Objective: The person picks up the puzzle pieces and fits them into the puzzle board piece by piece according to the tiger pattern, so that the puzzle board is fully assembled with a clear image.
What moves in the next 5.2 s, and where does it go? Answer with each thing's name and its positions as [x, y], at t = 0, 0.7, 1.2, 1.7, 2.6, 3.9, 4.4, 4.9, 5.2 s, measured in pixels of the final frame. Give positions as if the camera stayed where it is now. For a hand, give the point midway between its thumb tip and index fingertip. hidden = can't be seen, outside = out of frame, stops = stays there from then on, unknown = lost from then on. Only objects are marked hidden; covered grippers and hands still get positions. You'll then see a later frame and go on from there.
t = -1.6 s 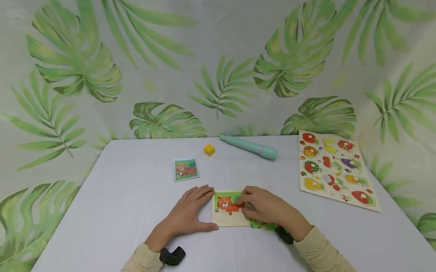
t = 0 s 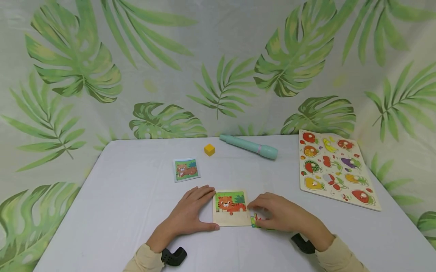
puzzle piece with tiger's front paw and grass: [255, 221] [256, 220] [257, 221] [257, 220] [250, 215] [235, 212] [228, 214] [224, 217] [223, 217]
right hand: [254, 215] [257, 219] [258, 220] [259, 219] [252, 215] [237, 211] [231, 213] [227, 216] [226, 217]

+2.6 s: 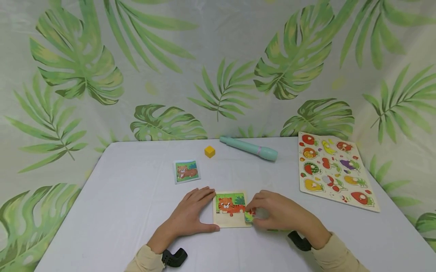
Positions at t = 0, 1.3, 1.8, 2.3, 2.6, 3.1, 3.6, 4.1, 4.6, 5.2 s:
puzzle piece with tiger's front paw and grass: [250, 216] [235, 213] [228, 215] [225, 218] stops
right hand: [252, 216] [238, 213] [231, 214] [227, 217] [226, 218] [225, 218] [225, 218] [228, 218] [235, 219] [241, 217]

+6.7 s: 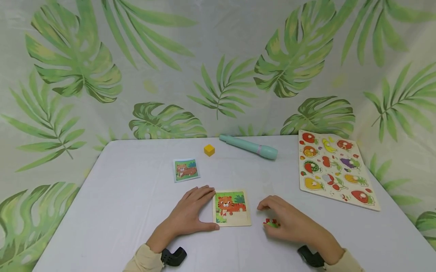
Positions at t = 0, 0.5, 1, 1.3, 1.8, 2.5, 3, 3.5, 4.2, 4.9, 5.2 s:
puzzle piece with tiger's legs and grass: [271, 223] [271, 223] [270, 224] [271, 224] [271, 224] [270, 223] [269, 222] [269, 223] [270, 220] [265, 216] [261, 213]
right hand: [263, 217] [269, 221] [273, 223] [275, 224] [274, 225] [274, 223] [272, 222] [273, 224] [273, 220] [269, 216] [265, 212]

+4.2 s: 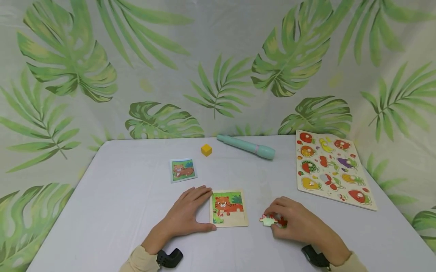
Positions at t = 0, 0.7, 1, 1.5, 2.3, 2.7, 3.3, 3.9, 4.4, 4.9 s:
puzzle piece with tiger's legs and grass: [268, 221] [263, 217] [258, 213] [250, 211] [238, 210] [232, 214] [230, 217] stops
right hand: [270, 220] [267, 216] [262, 212] [254, 210] [242, 210] [236, 213] [233, 217] stops

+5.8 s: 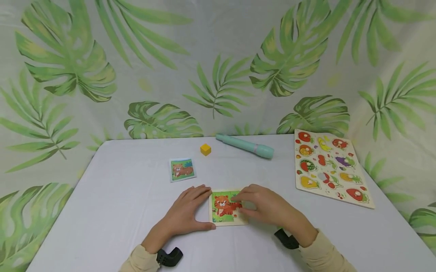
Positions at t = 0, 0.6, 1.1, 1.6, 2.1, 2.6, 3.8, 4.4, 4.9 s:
puzzle piece with tiger's hind leg and grass: hidden [282, 224] [282, 224] [282, 224] [282, 224] [282, 224] [281, 220] [278, 219] [277, 217]
right hand: [239, 206] [251, 203] [263, 205] [271, 210] [275, 214] [279, 219] [282, 220] [281, 220] [279, 218]

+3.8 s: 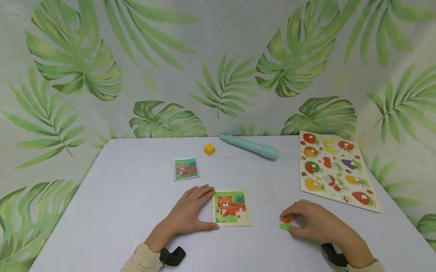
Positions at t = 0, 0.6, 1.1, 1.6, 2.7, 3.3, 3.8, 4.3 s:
puzzle piece with tiger's hind leg and grass: [285, 222] [282, 221] [281, 219] [277, 215] [255, 207] [250, 211] [244, 213] hidden
right hand: [286, 222] [285, 222] [283, 219] [279, 214] [258, 207] [252, 210] [246, 213] unknown

